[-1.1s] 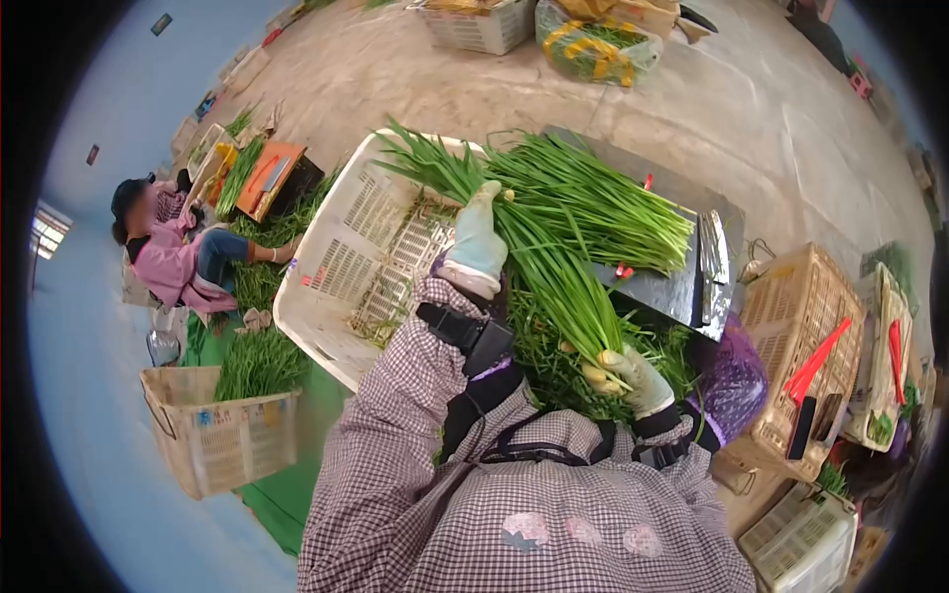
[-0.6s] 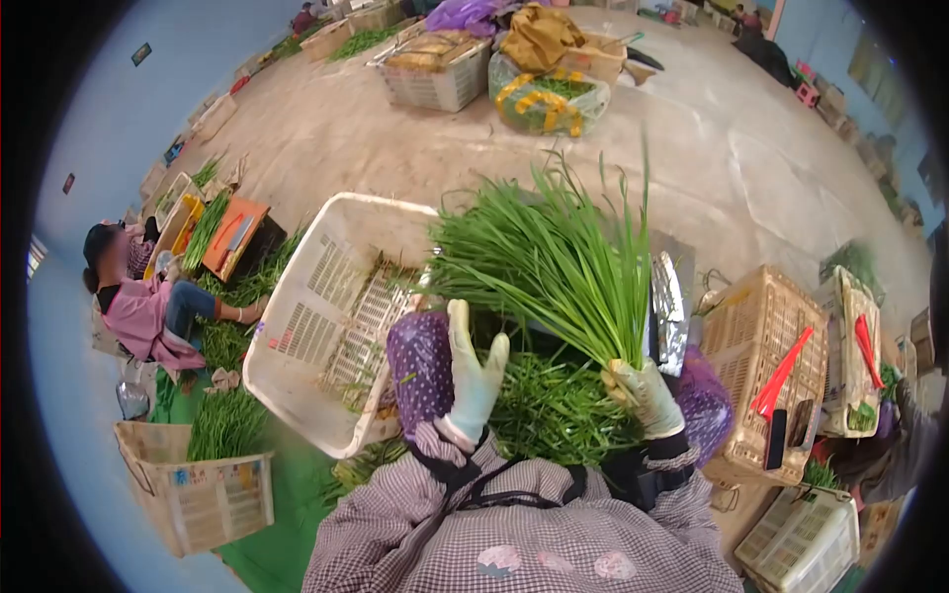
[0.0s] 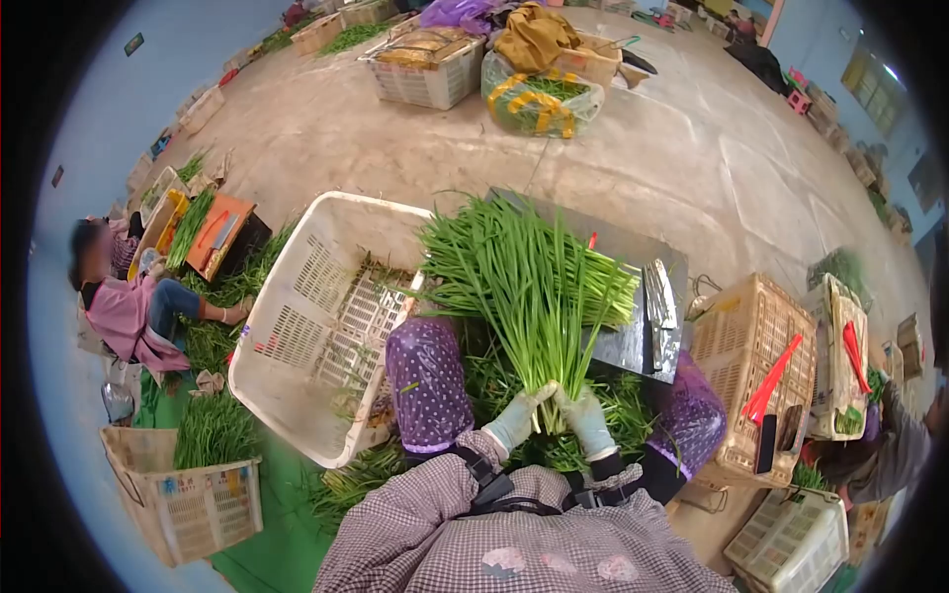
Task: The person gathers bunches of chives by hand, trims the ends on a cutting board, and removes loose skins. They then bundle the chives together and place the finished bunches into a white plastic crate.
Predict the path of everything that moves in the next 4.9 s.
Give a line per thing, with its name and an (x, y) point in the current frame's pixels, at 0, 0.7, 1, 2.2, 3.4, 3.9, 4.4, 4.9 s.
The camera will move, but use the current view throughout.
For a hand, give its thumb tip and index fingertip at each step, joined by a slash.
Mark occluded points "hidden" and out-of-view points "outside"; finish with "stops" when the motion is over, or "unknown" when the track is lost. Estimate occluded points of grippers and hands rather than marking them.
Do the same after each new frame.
bunch of green chives: (537, 311) (530, 304) (566, 291) (481, 241) (439, 281) (457, 259) (534, 175) (676, 266)
left hand: (551, 383)/(560, 382) (559, 391)/(562, 383) (563, 409)/(531, 360) (478, 329)/(498, 304) (469, 283)/(476, 264) (492, 270)/(494, 252) (616, 285)/(605, 247) (672, 329)/(653, 291)
right hand: (558, 389)/(560, 382) (563, 373)/(575, 360) (548, 365)/(562, 347) (495, 407)/(487, 392) (591, 408)/(595, 400) (545, 363)/(567, 317) (579, 339)/(619, 276) (636, 347)/(638, 335)

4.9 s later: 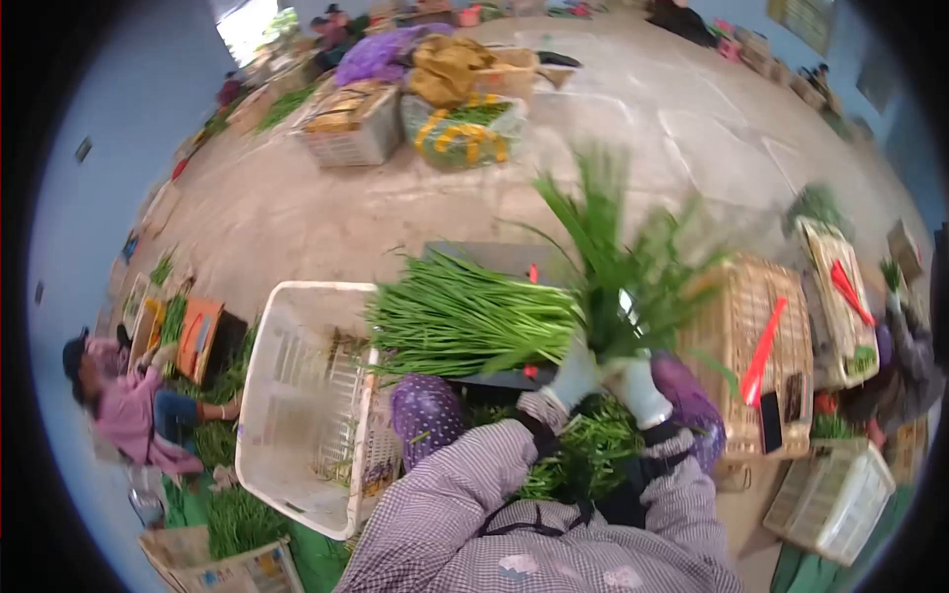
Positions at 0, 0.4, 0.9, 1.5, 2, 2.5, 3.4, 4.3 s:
bunch of green chives: (615, 282) (507, 283) (441, 311) (465, 302) (490, 295) (483, 299) hidden hidden
left hand: (620, 354)/(596, 316) (532, 279)/(532, 261) (448, 301)/(452, 288) (301, 303)/(316, 294) (528, 339)/(528, 280) (527, 344)/(523, 283) (518, 342)/(525, 282) (522, 336)/(525, 283)
right hand: (593, 375)/(594, 361) (644, 322)/(640, 304) (527, 389)/(551, 321) (542, 303)/(540, 299) (571, 307)/(574, 287) (557, 339)/(553, 281) (523, 322)/(532, 279) (546, 369)/(559, 354)

